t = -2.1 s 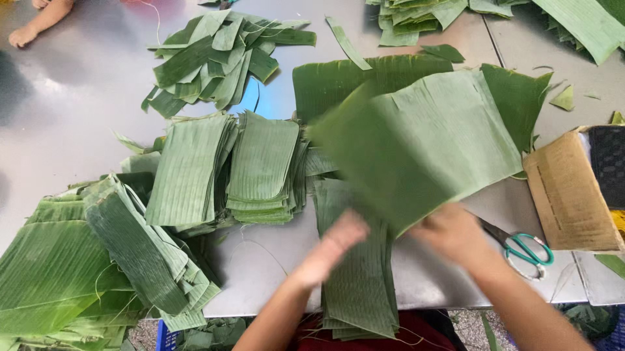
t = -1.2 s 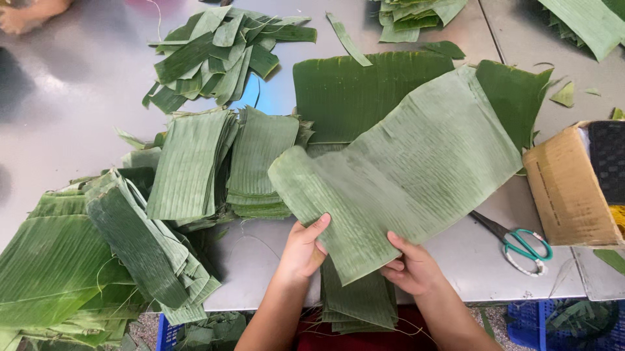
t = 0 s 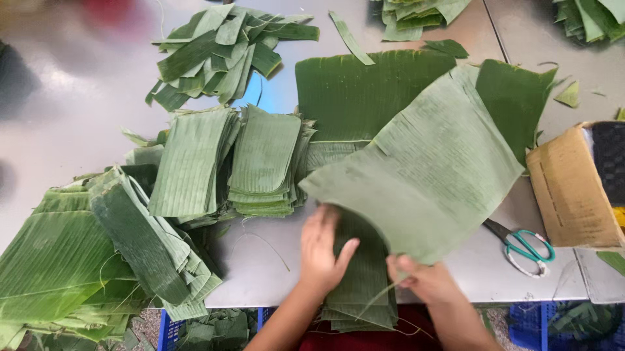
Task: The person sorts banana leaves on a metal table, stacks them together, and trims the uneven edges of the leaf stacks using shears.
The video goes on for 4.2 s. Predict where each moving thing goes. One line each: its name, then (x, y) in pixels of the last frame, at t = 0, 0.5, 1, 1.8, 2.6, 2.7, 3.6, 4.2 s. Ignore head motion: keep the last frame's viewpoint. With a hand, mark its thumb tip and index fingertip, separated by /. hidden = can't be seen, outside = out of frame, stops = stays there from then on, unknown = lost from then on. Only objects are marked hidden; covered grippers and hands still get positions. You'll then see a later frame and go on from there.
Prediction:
large pale banana leaf: (420, 171) (394, 182) (531, 162) (395, 198) (525, 169) (538, 144) (368, 219) (495, 206)
torn banana leaf strip: (359, 263) (360, 296) (360, 296) hidden hidden hidden hidden hidden
torn banana leaf strip: hidden hidden (275, 220) (360, 237) (360, 237) (360, 237) hidden hidden
torn banana leaf strip: hidden hidden hidden hidden (266, 194) (290, 208) (367, 296) (367, 296)
left hand: (345, 237)/(330, 210) (334, 215)/(343, 205) (306, 212)/(306, 197) (337, 220)/(343, 214) (252, 208)/(266, 195) (278, 214)/(289, 204) (326, 222)/(338, 211) (282, 204)/(288, 194)
right hand: (399, 259)/(391, 253) (401, 235)/(390, 236) outside/(619, 268) (370, 261)/(364, 261) outside/(614, 287) outside/(620, 296) (416, 245)/(403, 246) (515, 328)/(524, 338)

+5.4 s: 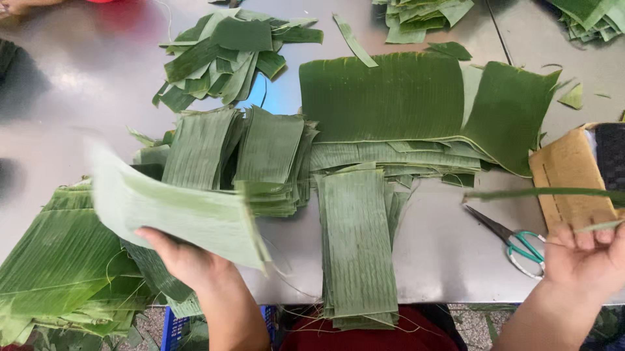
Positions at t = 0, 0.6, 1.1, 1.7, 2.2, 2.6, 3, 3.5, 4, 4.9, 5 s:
large pale banana leaf: (181, 213) (290, 178) (169, 233) (371, 283) (381, 275) stops
long dark green banana leaf: (425, 99) (425, 99) (425, 99) (425, 99) (425, 99) (472, 108) hidden (533, 140) (433, 148) (418, 151) (427, 136)
left hand: (151, 229)/(165, 192) (302, 205)/(296, 190) (132, 218)/(153, 174) (347, 249)/(329, 216) (282, 292)/(280, 272) (299, 265)/(300, 255) (364, 216)/(371, 203) (366, 188)/(362, 177) (331, 175)/(341, 167) (306, 215)/(304, 206) (267, 215)/(266, 203)
right hand: (614, 231)/(597, 241) (392, 236)/(390, 229) (598, 202)/(577, 203) (316, 199)/(313, 184) (399, 143)/(414, 123) (462, 78)/(460, 81) (597, 34)/(559, 6) (534, 142)/(524, 124) (418, 190)/(405, 185) (429, 154)/(415, 162) (445, 157)/(432, 160)

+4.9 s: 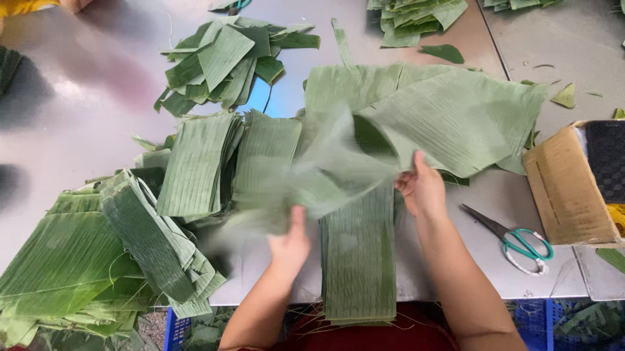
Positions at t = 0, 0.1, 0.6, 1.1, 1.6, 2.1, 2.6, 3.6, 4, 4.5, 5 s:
long dark green banana leaf: (400, 146) (410, 134) (449, 126) (447, 128) (427, 138) (437, 154) (411, 176) (507, 194) (443, 199) (355, 185) (365, 186)
bunch of banana leaf strips: hidden hidden (313, 183) (330, 196) (321, 176) (302, 181) (326, 168) (277, 177) (371, 225) (326, 193) (326, 190)
left hand: (301, 215)/(300, 206) (263, 215)/(262, 203) (321, 202)/(323, 191) (310, 200)/(326, 197) (326, 190)/(345, 176) (281, 193)/(277, 177) (316, 171)/(348, 169) (222, 174)/(238, 154) (345, 192)/(361, 192) (336, 196)/(337, 181) (330, 200)/(331, 182)
right hand: (422, 154)/(408, 162) (438, 156)/(425, 160) (405, 186)/(381, 185) (453, 171)/(429, 167) (374, 214)/(374, 201) (454, 178)/(433, 185) (374, 230)/(371, 229) (587, 253)/(581, 239) (457, 259)/(428, 267) (411, 248)/(400, 235) (424, 242)/(416, 230)

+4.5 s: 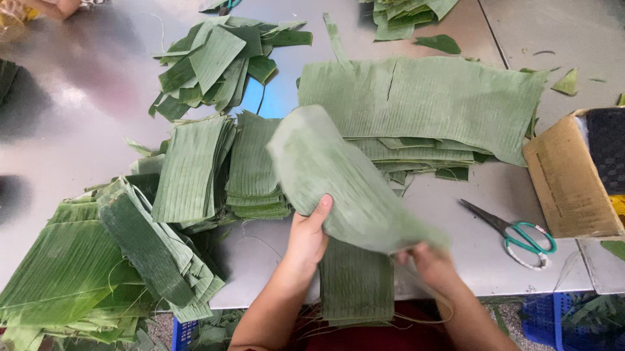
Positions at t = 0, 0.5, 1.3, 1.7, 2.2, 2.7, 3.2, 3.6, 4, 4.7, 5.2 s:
long dark green banana leaf: (347, 185) (357, 186) (414, 167) (354, 191) (420, 194) (387, 185) (344, 187) (490, 172) (354, 163) hidden hidden
bunch of banana leaf strips: (317, 195) (318, 191) (344, 223) (304, 194) (297, 206) (324, 194) (318, 194) (304, 183) (349, 203) (352, 199) (290, 170)
left hand: (328, 198)/(329, 182) (321, 201)/(322, 183) (319, 187)/(349, 185) (320, 199)/(321, 183) (265, 200)/(269, 183) (323, 189)/(347, 184) (322, 198)/(322, 178) (266, 183)/(278, 169) (323, 189)/(346, 181) (359, 226)/(362, 213) (280, 162)/(273, 150)
right hand: (406, 248)/(395, 235) (419, 242)/(411, 229) (404, 241)/(382, 227) (389, 238)/(391, 223) (454, 234)/(442, 201) (394, 233)/(393, 219) (396, 236)/(387, 226) (491, 261)/(467, 263) (383, 230)/(369, 233) (382, 234)/(376, 219) (479, 291)/(453, 277)

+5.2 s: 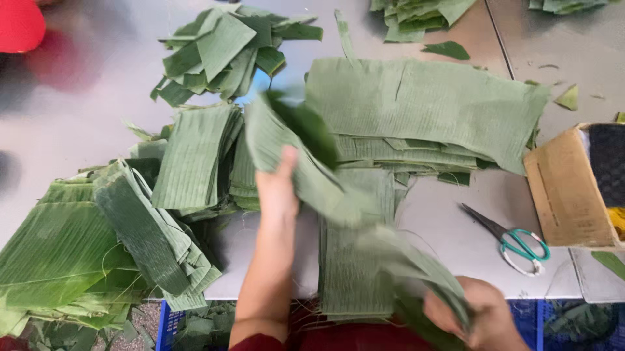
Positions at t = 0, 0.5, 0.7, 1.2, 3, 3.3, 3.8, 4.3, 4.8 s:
long pale split banana leaf: (426, 104) (426, 104) (426, 104) (426, 104) (426, 104) (426, 104) (418, 100) (415, 78) (393, 154)
bunch of banana leaf strips: (303, 161) (237, 120) (185, 101) (160, 220) (142, 223) stops
left hand: (293, 153)/(285, 140) (251, 144)/(234, 118) (211, 156)/(190, 118) (143, 224)/(117, 206) (385, 282)/(394, 262) (383, 276)/(395, 256) (377, 270)/(386, 255) (378, 268)/(388, 253) (313, 200)/(329, 191)
right hand: (483, 291)/(457, 276) (387, 226)/(394, 216) (299, 309)/(288, 276) (366, 237)/(357, 226) outside (269, 324)/(255, 318) (348, 136)/(353, 119) (418, 93)/(428, 73) (373, 254)/(365, 238)

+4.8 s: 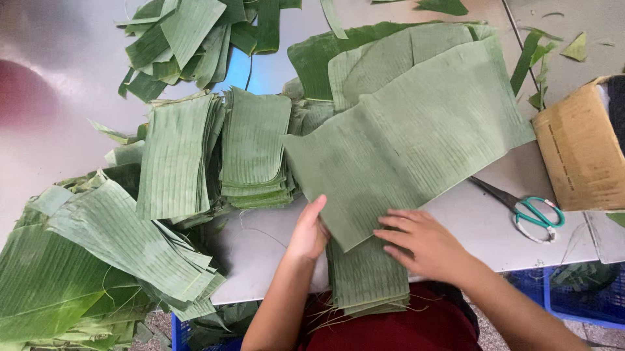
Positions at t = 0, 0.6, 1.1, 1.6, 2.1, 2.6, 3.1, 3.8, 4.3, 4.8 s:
long pale split banana leaf: (405, 141) (404, 151) (405, 154) (453, 124) (459, 133) (392, 178) (375, 182) (462, 135) (367, 187) (361, 196)
torn banana leaf strip: hidden hidden hidden (278, 194) (365, 228) (388, 289) stops
torn banana leaf strip: hidden hidden hidden hidden hidden hidden hidden (281, 188) (318, 202) (323, 206)
left hand: (316, 196)/(331, 183) (335, 218)/(345, 209) (323, 204)/(335, 195) (254, 202)/(264, 192) (350, 229)/(323, 197) (329, 210)/(335, 197) (336, 215)/(342, 202) (280, 195)/(278, 183) (334, 207)/(335, 195) (323, 206)/(331, 197)
right hand: (388, 249)/(377, 232) (398, 210)/(389, 199) (404, 219)/(392, 224) (523, 209)/(506, 214) (482, 232)/(464, 239) (416, 222)/(389, 220) (424, 221)/(392, 217) (542, 219)/(522, 213) (373, 254)/(367, 238) (406, 240)/(397, 225)

